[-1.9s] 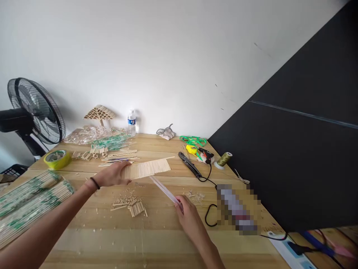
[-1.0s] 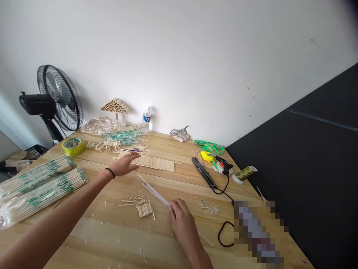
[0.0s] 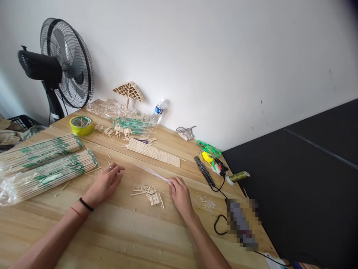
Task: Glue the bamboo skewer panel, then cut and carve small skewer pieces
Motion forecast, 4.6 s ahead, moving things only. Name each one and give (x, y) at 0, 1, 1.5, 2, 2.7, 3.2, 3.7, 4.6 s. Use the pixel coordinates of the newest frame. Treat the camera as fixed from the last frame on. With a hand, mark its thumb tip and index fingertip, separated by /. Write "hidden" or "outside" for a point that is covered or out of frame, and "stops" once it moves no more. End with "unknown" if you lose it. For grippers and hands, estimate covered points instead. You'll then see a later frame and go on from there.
bunch of translucent glue sticks: (162, 178) (170, 177) (145, 159) (118, 150) (123, 148) (119, 153) (117, 153) (82, 159)
plastic pack of bamboo skewers: (49, 176) (49, 176) (57, 172) (49, 164) (43, 150) (39, 148) (34, 150) outside
left hand: (122, 174)/(125, 172) (91, 178)/(87, 157) (60, 177)/(62, 161) (51, 166)/(57, 157) (29, 153)/(34, 150) (26, 152)/(32, 149) (23, 153)/(31, 147) outside
right hand: (172, 183)/(166, 183) (176, 185)/(171, 187) (154, 164)/(150, 166) (128, 154)/(124, 154) (132, 151)/(128, 150) (124, 152)/(120, 156) (124, 153)/(120, 154) (94, 154)/(88, 158)

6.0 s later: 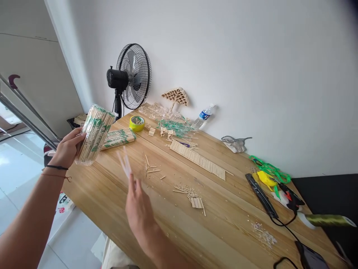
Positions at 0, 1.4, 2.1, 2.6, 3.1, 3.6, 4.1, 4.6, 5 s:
bunch of translucent glue sticks: (127, 166) (180, 196) (154, 162) (175, 183) (182, 175) (175, 170) (179, 174) (151, 168) (168, 191)
plastic pack of bamboo skewers: (94, 134) (118, 147) stops
right hand: (137, 192)/(130, 173) (175, 213)/(172, 197) unknown

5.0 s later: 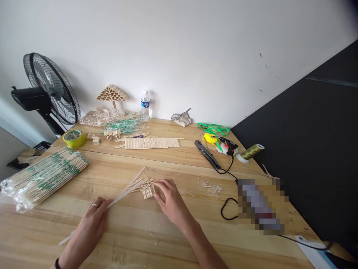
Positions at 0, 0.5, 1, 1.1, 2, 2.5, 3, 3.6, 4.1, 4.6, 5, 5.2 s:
bunch of translucent glue sticks: (119, 198) (116, 182) (124, 153) (122, 153) (117, 156) stops
small bamboo skewer panel: (148, 192) (153, 188) (156, 187) (155, 188) (145, 193) (141, 194) (143, 192) (142, 186) (139, 186) (143, 190) (150, 200) (155, 208)
black and orange hot glue gun: (228, 145) (228, 145) (228, 145) (228, 145) (228, 145) (227, 142) (243, 128) (248, 124) (253, 133) (167, 189) (171, 193) (165, 192)
left hand: (106, 209)/(115, 201) (106, 194)/(110, 191) (114, 159)/(118, 157) (115, 157)/(118, 155) (142, 193)/(143, 195) (139, 198)/(142, 190) (143, 197)/(145, 192) (141, 194)/(141, 194) (141, 191)/(140, 193) (146, 200)/(139, 194) (148, 208)/(150, 201) (152, 214)/(157, 207)
right hand: (156, 194)/(150, 185) (156, 192)/(153, 185) (163, 186)/(157, 185) (162, 186)/(157, 185) (185, 170)/(181, 170) (225, 140)/(230, 142) (238, 134)/(245, 133) (248, 129)/(252, 124) (267, 145)/(282, 155) (161, 197)/(159, 195) (163, 200)/(163, 201) (157, 206)/(157, 199)

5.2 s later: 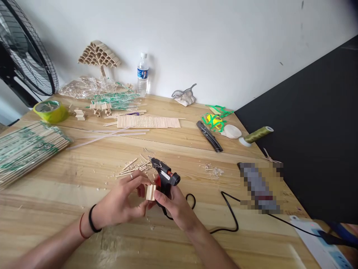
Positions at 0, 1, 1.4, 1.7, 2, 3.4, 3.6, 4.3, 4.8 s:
small bamboo skewer panel: (150, 193) (143, 186) (136, 171) (139, 173) (141, 174) (141, 186) (140, 184) (138, 181) (135, 174)
black and orange hot glue gun: (165, 176) (160, 178) (281, 210) (290, 238) (294, 254) (276, 246) stops
pile of clear glue scraps: (213, 170) (213, 170) (213, 170) (213, 170) (213, 170) (213, 170) (205, 166) (184, 168) (178, 171)
left hand: (147, 200)/(153, 192) (143, 193)/(144, 185) (136, 178)/(135, 175) (139, 179)/(138, 177) (141, 181)/(139, 177) (142, 192)/(144, 186) (141, 190)/(143, 184) (140, 185)/(143, 180) (138, 178)/(139, 173)
right hand: (154, 192)/(153, 182) (158, 187)/(152, 191) (282, 214)/(262, 220) unknown

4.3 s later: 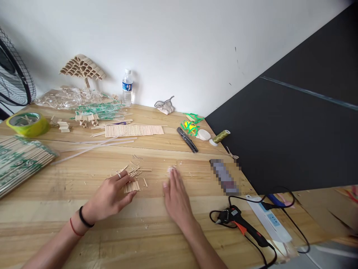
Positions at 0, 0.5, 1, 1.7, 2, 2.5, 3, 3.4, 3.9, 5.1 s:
pile of clear glue scraps: (171, 170) (165, 173) (164, 172) (156, 171) stops
left hand: (134, 190)/(136, 185) (132, 183)/(133, 179) (133, 184)/(133, 180) (133, 184)/(133, 179) (133, 185)/(133, 180) (132, 192)/(136, 184) (130, 200)/(139, 191) (132, 196)/(139, 190) (134, 194)/(138, 189) (128, 184)/(132, 177)
right hand: (166, 182)/(171, 169) (166, 185)/(173, 174) (168, 172)/(175, 165) (160, 177)/(159, 165) (172, 167)/(175, 160) (161, 163)/(162, 156) (134, 164)/(130, 160) (175, 155)/(180, 151) (177, 167)/(182, 161) (166, 166)/(167, 158)

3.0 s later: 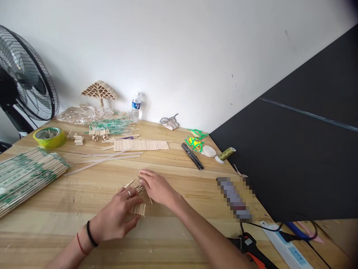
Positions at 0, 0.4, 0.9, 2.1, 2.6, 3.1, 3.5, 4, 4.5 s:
small bamboo skewer panel: (138, 209) (139, 207) (139, 206) (136, 195) (117, 177) (117, 176) (111, 172) (83, 185) (110, 208)
left hand: (135, 216)/(144, 207) (137, 211)/(145, 205) (139, 209)/(144, 205) (134, 199)/(138, 191) (120, 180)/(118, 175) (119, 179)/(117, 173) (112, 175)/(112, 168) (91, 187)/(85, 180) (114, 206)/(111, 197)
right hand: (140, 178)/(136, 174) (181, 171)/(185, 166) (183, 184)/(187, 178) (171, 182)/(172, 173) (172, 176)/(169, 176) (169, 178)/(167, 181) (161, 189)/(158, 191) (169, 200)/(170, 213) (169, 211)/(169, 224)

